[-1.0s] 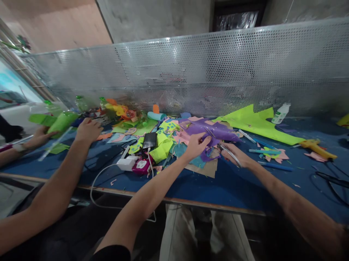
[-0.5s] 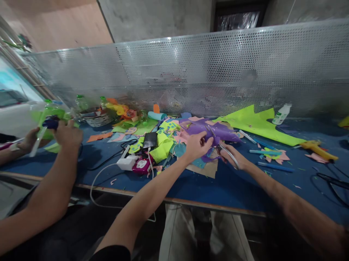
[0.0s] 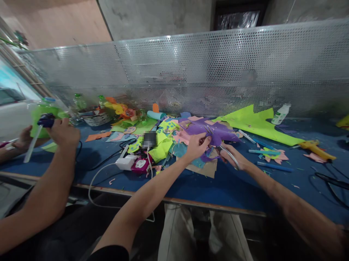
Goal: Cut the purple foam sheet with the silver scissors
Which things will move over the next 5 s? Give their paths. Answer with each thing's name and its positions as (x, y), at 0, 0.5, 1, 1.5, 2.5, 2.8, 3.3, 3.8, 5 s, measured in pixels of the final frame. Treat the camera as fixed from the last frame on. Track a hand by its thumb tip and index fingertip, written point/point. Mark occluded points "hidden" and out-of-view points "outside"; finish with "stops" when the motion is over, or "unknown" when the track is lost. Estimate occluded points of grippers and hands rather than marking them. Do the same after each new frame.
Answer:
left hand: (212, 137)/(207, 146) (213, 138)/(206, 147) (210, 134)/(204, 142) (210, 135)/(205, 143) (209, 133)/(208, 138) (208, 132)/(208, 135) (210, 134)/(210, 137) (210, 135)/(211, 138) (210, 132)/(206, 140)

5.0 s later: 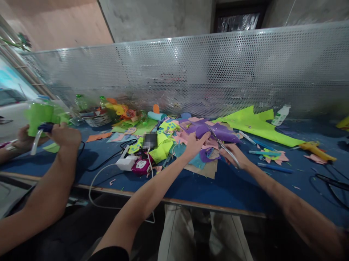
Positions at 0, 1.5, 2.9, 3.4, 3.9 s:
right hand: (218, 151)/(223, 156) (222, 152)/(219, 152) (223, 153)/(222, 156) (219, 149)/(217, 151) (224, 144)/(226, 143)

